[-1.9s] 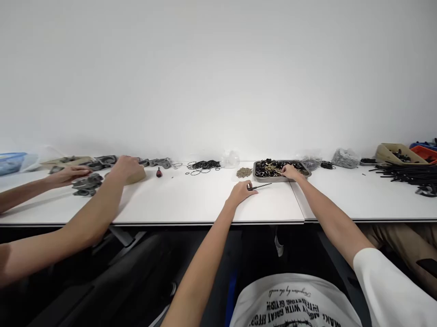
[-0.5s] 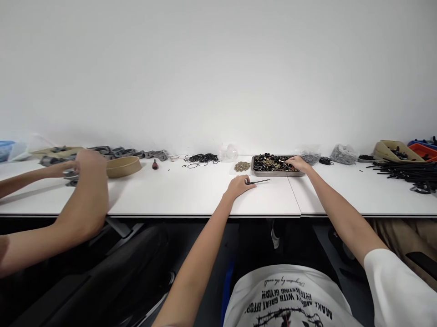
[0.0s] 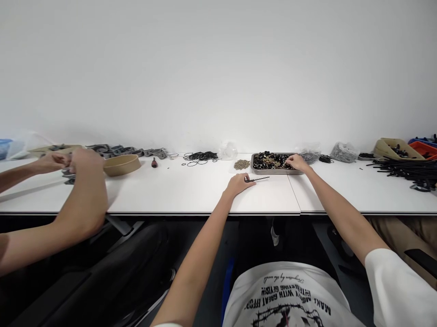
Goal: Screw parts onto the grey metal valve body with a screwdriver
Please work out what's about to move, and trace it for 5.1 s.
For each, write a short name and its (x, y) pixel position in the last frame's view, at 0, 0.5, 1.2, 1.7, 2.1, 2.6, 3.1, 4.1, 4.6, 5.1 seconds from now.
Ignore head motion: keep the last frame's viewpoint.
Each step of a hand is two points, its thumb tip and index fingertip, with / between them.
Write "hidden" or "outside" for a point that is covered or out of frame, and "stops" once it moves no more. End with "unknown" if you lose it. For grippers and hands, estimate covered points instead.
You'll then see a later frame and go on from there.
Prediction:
brass shaft with black cap: (284, 164) (262, 185) (265, 183) (264, 184) (261, 185) (261, 187) (263, 183) stops
left hand: (255, 182)/(248, 182) (254, 181)/(250, 180) (259, 186)/(261, 185) (258, 181)/(261, 181) (258, 180)/(260, 178) (258, 179)/(260, 178) (258, 179)/(259, 179) (259, 179)/(260, 179) (258, 179)/(258, 178) (259, 181)/(260, 181)
right hand: (284, 161)/(286, 165) (265, 178)/(264, 183) (267, 186)/(263, 181) (266, 187)/(263, 184) (262, 190)/(262, 188) (263, 188)/(262, 182) (265, 183)/(265, 179) stops

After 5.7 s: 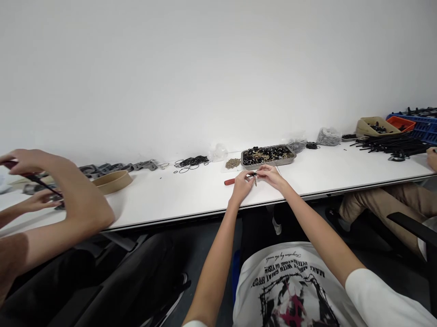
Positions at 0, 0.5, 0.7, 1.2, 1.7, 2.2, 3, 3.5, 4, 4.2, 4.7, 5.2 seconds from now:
right hand: (255, 172)/(260, 169) (253, 175)/(253, 170) (251, 178)/(251, 176) (251, 178)/(253, 179) stops

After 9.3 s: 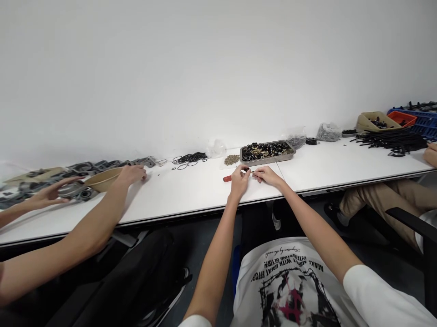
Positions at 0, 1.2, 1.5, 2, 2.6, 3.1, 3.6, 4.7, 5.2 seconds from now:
grey metal valve body: (76, 192) (76, 192) (76, 192) (76, 192) (76, 192) (76, 192) (76, 192) (167, 167) (175, 173)
left hand: (249, 169)/(248, 169) (249, 170)/(247, 168) (249, 169)/(248, 168) (248, 174)/(249, 172) (245, 172)/(248, 172) (244, 172)/(246, 171) (185, 168)/(185, 166) (176, 177)/(172, 172) (172, 181)/(168, 174)

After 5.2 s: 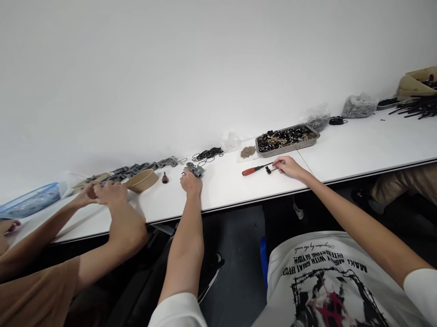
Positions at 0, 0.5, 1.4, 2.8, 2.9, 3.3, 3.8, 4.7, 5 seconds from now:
grey metal valve body: (195, 171) (223, 158) (303, 159) (288, 167) stops
left hand: (195, 177)/(190, 171) (223, 165)/(214, 161) (284, 166)/(288, 158) (262, 168)/(258, 163) (261, 169)/(257, 165) (264, 170)/(260, 165) (275, 162)/(275, 160) (279, 170)/(277, 168) (279, 171)/(277, 168)
right hand: (277, 164)/(273, 168) (277, 165)/(272, 167) (299, 152)/(296, 152) (281, 176)/(278, 163) (281, 180)/(277, 159) (284, 184)/(278, 160) (281, 184)/(279, 157) stops

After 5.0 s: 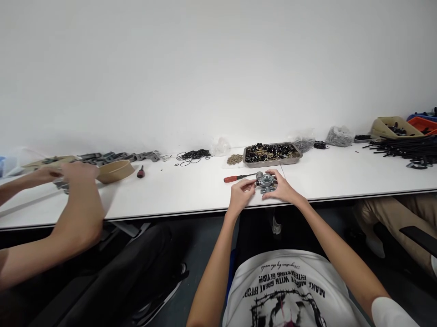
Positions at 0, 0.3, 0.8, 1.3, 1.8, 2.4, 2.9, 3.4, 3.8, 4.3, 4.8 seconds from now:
red-handled screwdriver: (239, 177) (239, 177) (239, 177) (239, 177) (239, 177) (229, 165) (218, 160) (214, 160) (230, 162) (221, 170) (230, 172)
left hand: (258, 184)/(258, 181) (256, 180)/(255, 180) (257, 184)/(254, 183) (257, 185)/(255, 187) (254, 187)/(254, 185) (231, 162)/(226, 163) (213, 154)/(210, 157) (210, 154)/(207, 158) (226, 156)/(222, 159) (217, 156)/(215, 162) (231, 159)/(230, 161)
right hand: (261, 197)/(264, 172) (260, 198)/(265, 174) (260, 203)/(265, 186) (260, 202)/(265, 187) (260, 202)/(267, 188) (260, 201)/(268, 189) (261, 198)/(269, 185) (264, 191)/(268, 174) (264, 171)/(264, 169) stops

